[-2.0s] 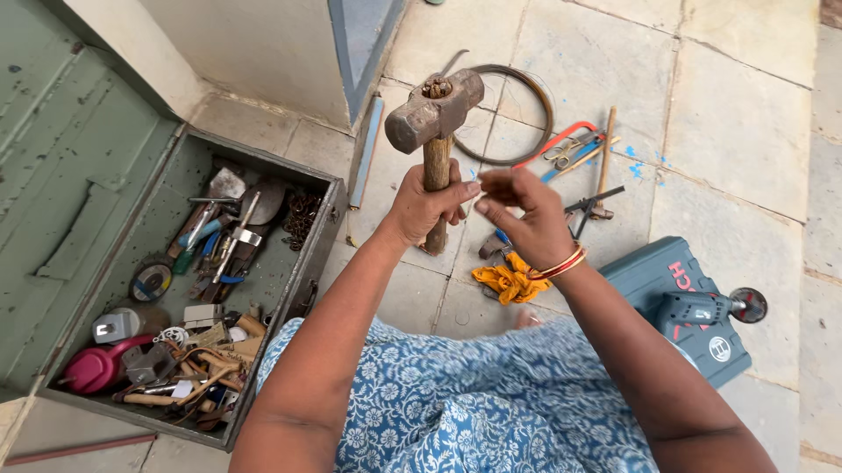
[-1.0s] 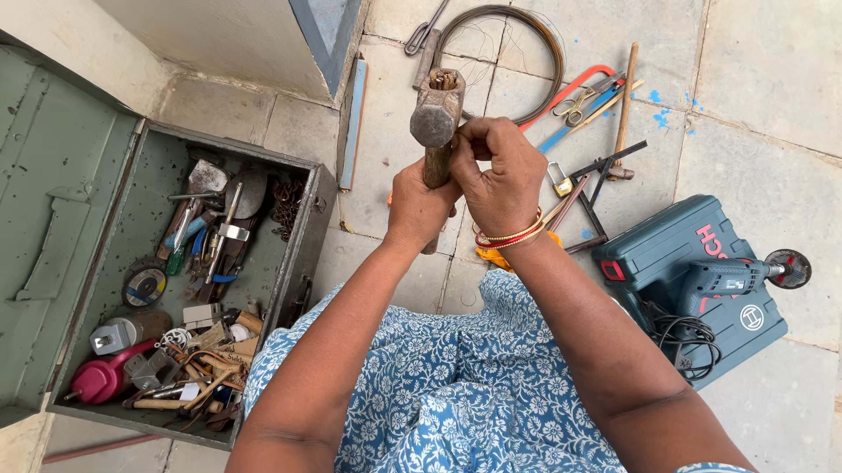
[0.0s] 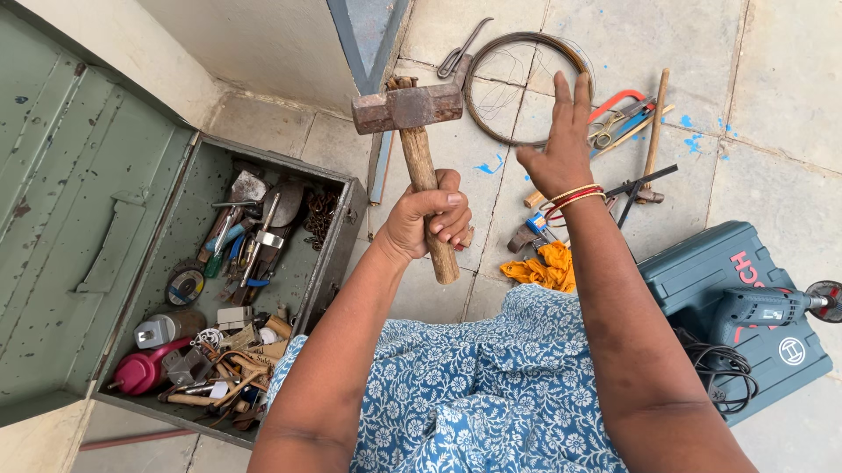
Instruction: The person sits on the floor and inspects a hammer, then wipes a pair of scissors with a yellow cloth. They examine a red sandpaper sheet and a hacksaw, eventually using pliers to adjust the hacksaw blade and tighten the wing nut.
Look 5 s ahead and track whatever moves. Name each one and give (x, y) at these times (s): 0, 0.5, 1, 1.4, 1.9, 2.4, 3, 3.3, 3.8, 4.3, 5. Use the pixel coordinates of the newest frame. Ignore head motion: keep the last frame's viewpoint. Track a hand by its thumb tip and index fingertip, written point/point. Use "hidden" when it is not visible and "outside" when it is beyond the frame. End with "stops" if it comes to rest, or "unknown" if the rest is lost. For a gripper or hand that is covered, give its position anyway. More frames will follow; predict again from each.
heavy hammer with wooden handle: (416, 151) (469, 177) (461, 163) (452, 178) (460, 179) (458, 181) (462, 163) (461, 171) (460, 172) (457, 172) (453, 173)
left hand: (457, 193)/(434, 204) (488, 231)/(465, 228) (473, 190)/(466, 168) (473, 180)/(462, 157) (462, 169)/(453, 159) (462, 171)/(452, 161) (467, 180)/(452, 158) (466, 197)/(438, 185) (470, 197)/(438, 190) (470, 199)/(440, 195) (470, 193)/(445, 176)
right hand: (530, 150)/(558, 83) (519, 160)/(508, 102) (452, 197)/(481, 141) (446, 211)/(471, 151) (491, 185)/(477, 156) (489, 181)/(476, 159) (492, 159)/(486, 149) (525, 130)/(485, 158) (495, 142)/(491, 153) (504, 136)/(486, 145) (472, 157)/(484, 158)

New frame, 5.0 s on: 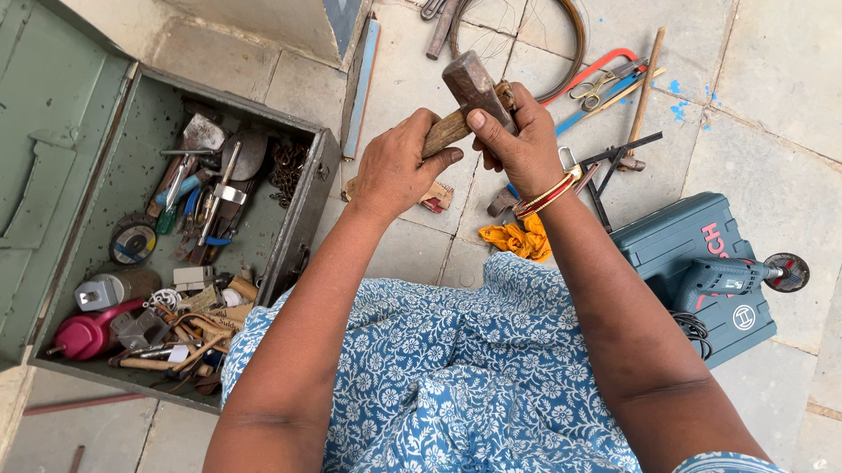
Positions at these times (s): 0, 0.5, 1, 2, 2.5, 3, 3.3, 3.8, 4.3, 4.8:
heavy hammer with wooden handle: (446, 130) (420, 126) (402, 124) (359, 120) (219, 112) (167, 212) (193, 215) (185, 222) stops
left hand: (464, 154)/(437, 133) (395, 120)/(382, 103) (367, 101)/(350, 88) (350, 149)/(327, 111) (247, 127)/(211, 109) (189, 234)/(167, 230) (212, 236)/(195, 234) (225, 241)/(188, 229) (244, 250)/(222, 233) (285, 198)/(269, 154)
right hand: (472, 113)/(483, 115) (423, 124)/(452, 122) (392, 161)/(401, 153) (403, 98)/(402, 112) (340, 102)/(327, 94) (292, 263)/(287, 224) (291, 262)/(283, 223) (293, 265)/(286, 226) (284, 263)/(275, 228) (422, 213)/(432, 198)

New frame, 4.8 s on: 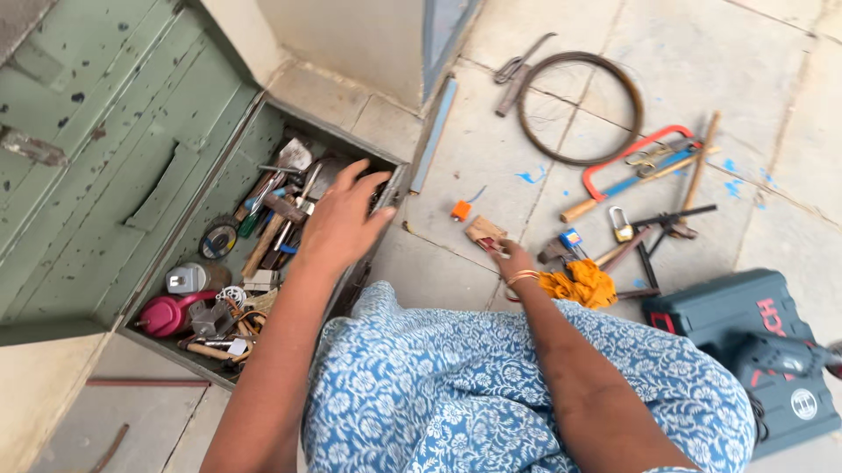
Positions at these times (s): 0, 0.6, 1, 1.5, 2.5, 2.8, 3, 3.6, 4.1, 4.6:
brass-handled scissors: (654, 155) (654, 155) (654, 155) (654, 155) (654, 155) (654, 155) (651, 155) (640, 156) (589, 133) (592, 174)
orange hacksaw with blue blade: (630, 172) (630, 172) (630, 172) (630, 172) (616, 201) (620, 215) (623, 215) (615, 198) stops
left hand: (388, 209)/(382, 171) (544, 270)/(539, 244) (528, 265)/(521, 244) (510, 258)/(506, 241) (567, 222)/(569, 207) (630, 196)/(637, 182) (635, 203)/(638, 187) (641, 141)/(637, 141) (544, 119)/(539, 109) (576, 198)/(569, 192)
right hand: (487, 249)/(498, 237) (603, 277)/(607, 278) (610, 267)/(622, 269) (605, 255)/(619, 260) (571, 240)/(579, 247) (575, 238)/(580, 246) (573, 236)/(580, 246) (570, 243)/(581, 243) (566, 201)/(566, 207) (545, 198)/(547, 201)

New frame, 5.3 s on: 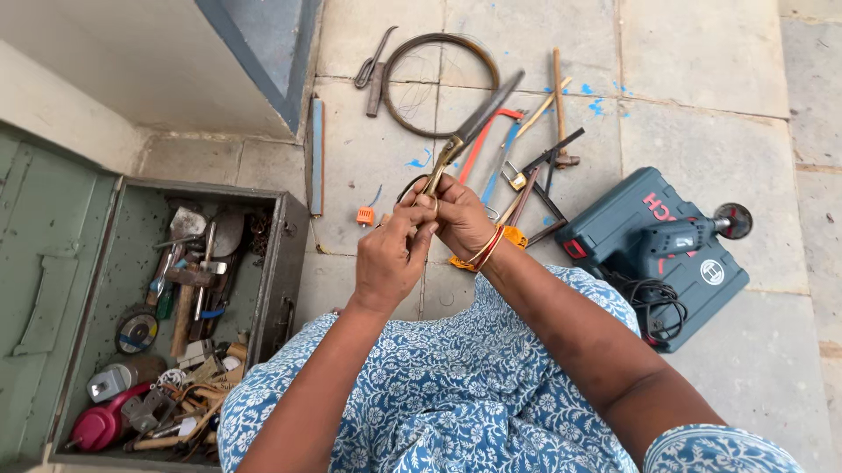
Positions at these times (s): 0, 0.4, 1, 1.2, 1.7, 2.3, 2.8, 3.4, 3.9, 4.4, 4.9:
brass-handled scissors: (454, 145) (383, 156) (337, 207) (339, 209) (331, 212) (347, 208) (343, 198) (457, 155) (508, 149) (514, 135) (467, 132)
yellow cloth: (507, 240) (507, 240) (507, 240) (507, 240) (507, 240) (507, 240) (507, 240) (507, 240) (507, 240) (478, 253) (433, 215)
left hand: (433, 224)/(424, 214) (292, 220)/(288, 207) (302, 176)/(315, 150) (308, 178)/(323, 158) (301, 179)/(317, 159) (307, 179)/(320, 164) (323, 187)/(318, 153) (374, 208)/(372, 198) (452, 265)/(439, 258) (448, 275)/(441, 277) (381, 190)/(382, 173)
right hand: (422, 197)/(415, 186) (388, 234)/(385, 218) (393, 234)/(363, 267) (384, 254)/(379, 266) (379, 252)/(364, 268) (368, 269)/(389, 257) (355, 260)/(378, 239) (451, 180)/(457, 191) (497, 156)/(504, 175) (508, 148)/(512, 168) (469, 155)/(467, 178)

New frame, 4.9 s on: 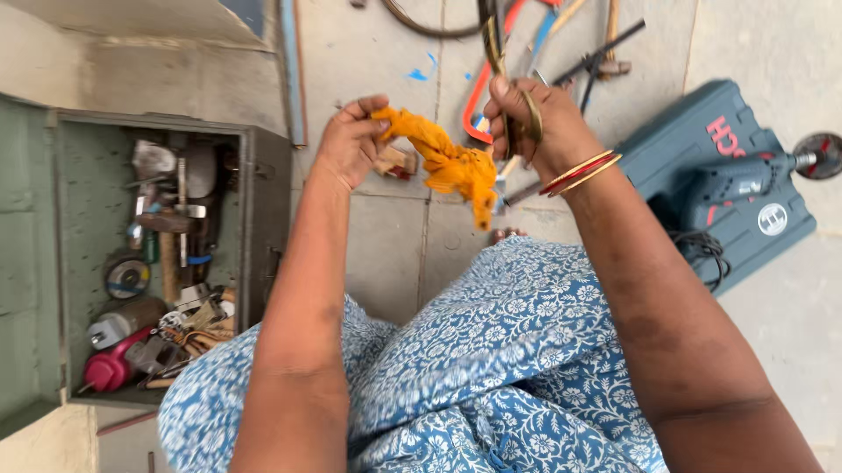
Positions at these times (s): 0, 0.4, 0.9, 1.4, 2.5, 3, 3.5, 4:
brass-handled scissors: (496, 46) (264, 255) (185, 304) (228, 258) (196, 267) (232, 267) (454, 76) (489, 53)
yellow cloth: (450, 160) (244, 185) (221, 184) (263, 185) (288, 160) (291, 150) (355, 106) (471, 190)
left hand: (384, 124)/(383, 102) (235, 95)/(233, 75) (218, 76)/(205, 53) (293, 111)/(256, 84) (285, 134)/(240, 96) (239, 132)/(194, 89) (343, 189)/(308, 106) (428, 161)/(412, 117)
right hand: (499, 82)/(495, 113) (390, 190)/(382, 217) (387, 222)/(382, 249) (386, 210)/(383, 228) (355, 227)/(375, 227) (384, 214)/(391, 229) (466, 103)/(471, 111) (491, 108)/(498, 109)

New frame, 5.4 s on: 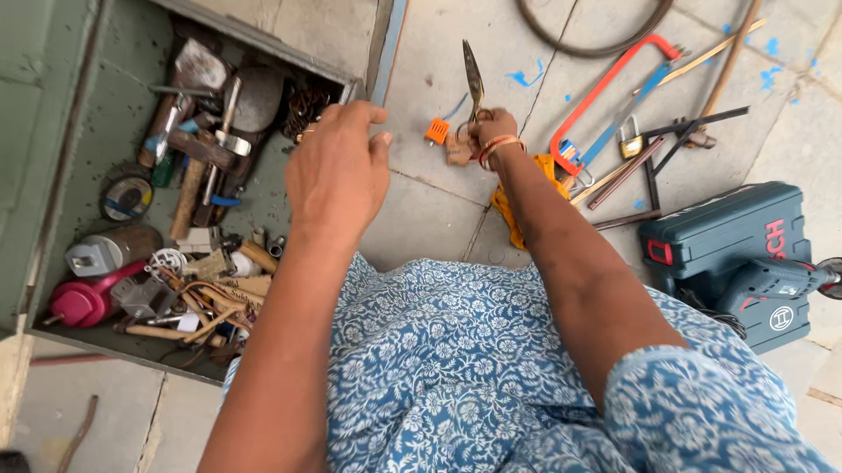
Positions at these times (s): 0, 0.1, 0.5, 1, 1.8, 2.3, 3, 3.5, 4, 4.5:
brass-handled scissors: (475, 95) (464, 80) (477, 28) stops
red sandpaper sheet with tan backing: (459, 148) (459, 148) (459, 148) (457, 169) (581, 170) (549, 117) (587, 139) (580, 121) (567, 124) (564, 138)
left hand: (386, 143)/(377, 120) (374, 145)/(364, 121) (368, 149)/(361, 117) (375, 157)/(363, 116) (537, 168)/(529, 117) (499, 92)/(518, 115) (546, 127)/(521, 140) (548, 130)/(540, 111) (529, 127)/(529, 101) (526, 133)/(531, 96)
right hand: (471, 127)/(479, 119) (464, 117)/(470, 108) (471, 99)/(484, 72) (461, 180)/(474, 162) (579, 188)/(554, 150) (548, 176)/(588, 117) (611, 110)/(591, 117) (646, 95)/(623, 91) (623, 122)/(611, 92) (606, 127)/(613, 96)

